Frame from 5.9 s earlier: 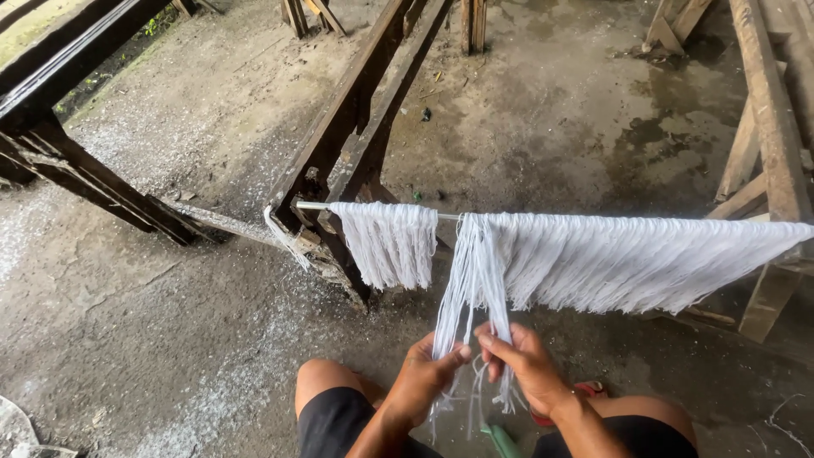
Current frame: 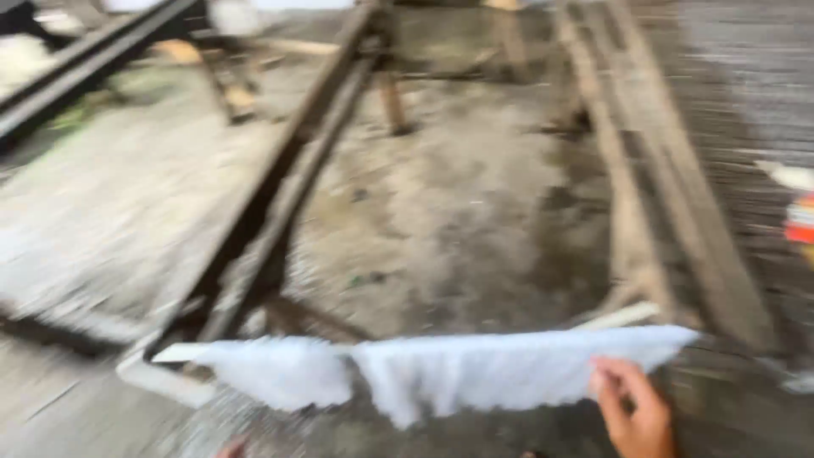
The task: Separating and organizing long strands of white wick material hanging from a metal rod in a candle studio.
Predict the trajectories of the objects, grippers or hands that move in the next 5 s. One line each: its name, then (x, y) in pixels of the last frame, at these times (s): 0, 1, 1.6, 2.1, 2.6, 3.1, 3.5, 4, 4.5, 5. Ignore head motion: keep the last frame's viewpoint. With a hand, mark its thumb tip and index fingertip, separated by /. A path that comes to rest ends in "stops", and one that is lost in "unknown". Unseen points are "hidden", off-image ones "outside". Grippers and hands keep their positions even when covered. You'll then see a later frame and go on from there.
bundle of white wick strands: hidden (265, 448) outside outside outside outside outside outside outside outside
left hand: (277, 453)/(263, 423) (195, 436)/(202, 431) outside outside outside outside outside outside outside outside
right hand: (594, 379)/(590, 367) (276, 426)/(263, 420) outside outside outside outside outside outside outside outside

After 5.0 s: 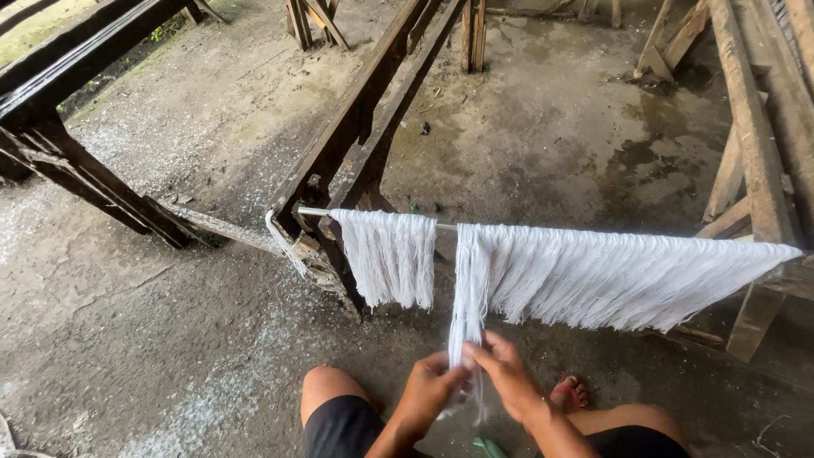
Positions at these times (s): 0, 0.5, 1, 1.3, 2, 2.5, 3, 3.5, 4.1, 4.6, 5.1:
bundle of white wick strands: (468, 305) (465, 285) (469, 301) (468, 285) (471, 303) (471, 310) (479, 289) (423, 253) (419, 266) (418, 259) (408, 273)
bundle of white wick strands: hidden hidden hidden hidden hidden hidden hidden hidden (477, 261) (473, 291) (473, 306)
left hand: (471, 364)/(473, 367) (429, 351)/(432, 349) (438, 349)/(439, 348) (424, 354)/(427, 357) (432, 349)/(440, 348) (453, 390)/(459, 402) (420, 310)/(422, 299) (410, 229)/(418, 220) (401, 243)/(412, 232) (438, 304)/(413, 294) (408, 334)/(387, 319)
right hand: (467, 347)/(459, 345) (509, 341)/(498, 340) (484, 348)/(477, 349) (515, 344)/(507, 345) (493, 352)/(474, 354) (479, 357)/(463, 353) (497, 374)/(504, 366) (453, 246)/(456, 241) (471, 256)/(461, 244) (457, 332)/(449, 350) unknown

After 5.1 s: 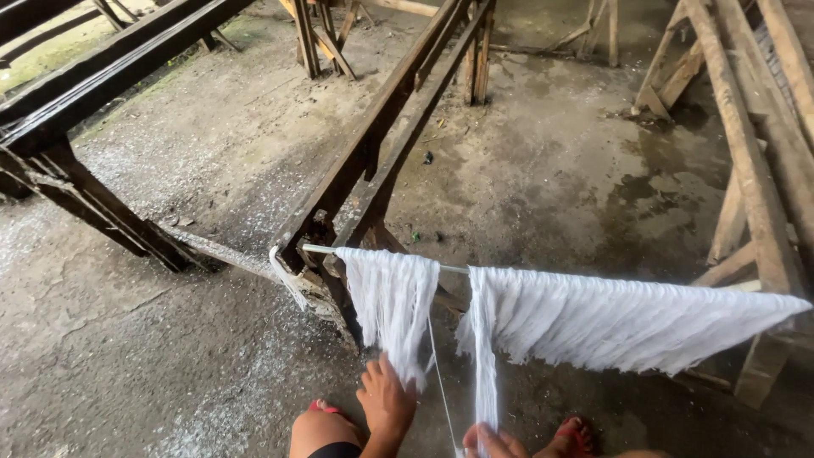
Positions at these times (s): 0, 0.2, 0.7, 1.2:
bundle of white wick strands: (415, 318) (433, 313) stops
left hand: (411, 376)/(390, 359) (460, 373)/(463, 372) (458, 388)/(467, 420) (477, 399)/(480, 395)

